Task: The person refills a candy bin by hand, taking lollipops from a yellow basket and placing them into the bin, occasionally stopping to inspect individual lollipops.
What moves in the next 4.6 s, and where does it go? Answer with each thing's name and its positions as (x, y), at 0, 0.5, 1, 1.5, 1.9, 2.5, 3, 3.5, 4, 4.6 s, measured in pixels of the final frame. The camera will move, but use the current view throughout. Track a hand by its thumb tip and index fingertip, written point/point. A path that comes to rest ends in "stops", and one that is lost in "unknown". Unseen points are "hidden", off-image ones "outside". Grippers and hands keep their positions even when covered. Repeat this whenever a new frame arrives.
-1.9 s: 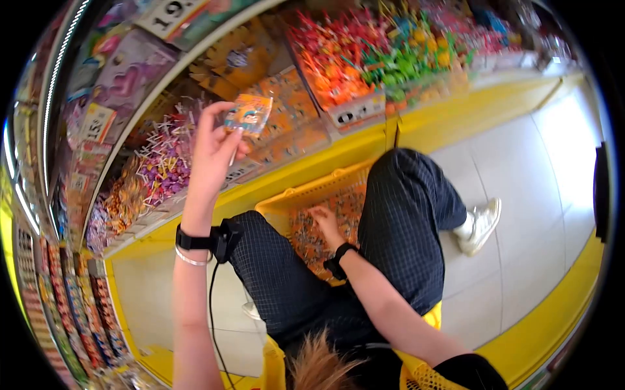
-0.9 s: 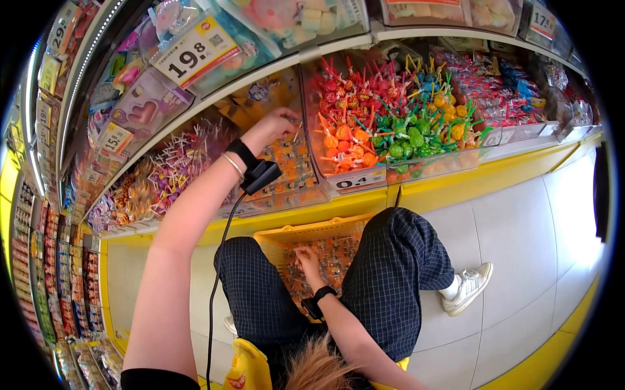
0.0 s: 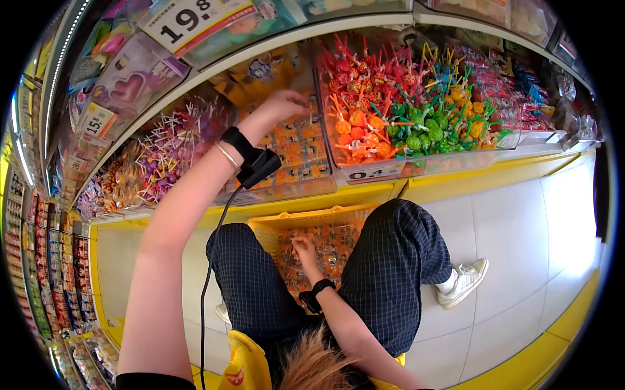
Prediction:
left hand: (310, 108)/(307, 103) (295, 192)/(303, 187) (311, 244)/(316, 240) (314, 255)/(305, 243) (312, 256)/(307, 250) (313, 256)/(312, 262) (305, 242)/(303, 242) (307, 237)/(307, 234) (303, 236)/(300, 235) (309, 238)/(309, 240)
right hand: (295, 237)/(292, 236) (310, 236)/(308, 236) (334, 236)/(340, 238) (324, 256)/(339, 246) (328, 252)/(341, 236) (323, 250)/(323, 248) (315, 240)/(320, 245) (317, 237)/(315, 240) (307, 245)/(310, 252) (316, 237)/(325, 230)

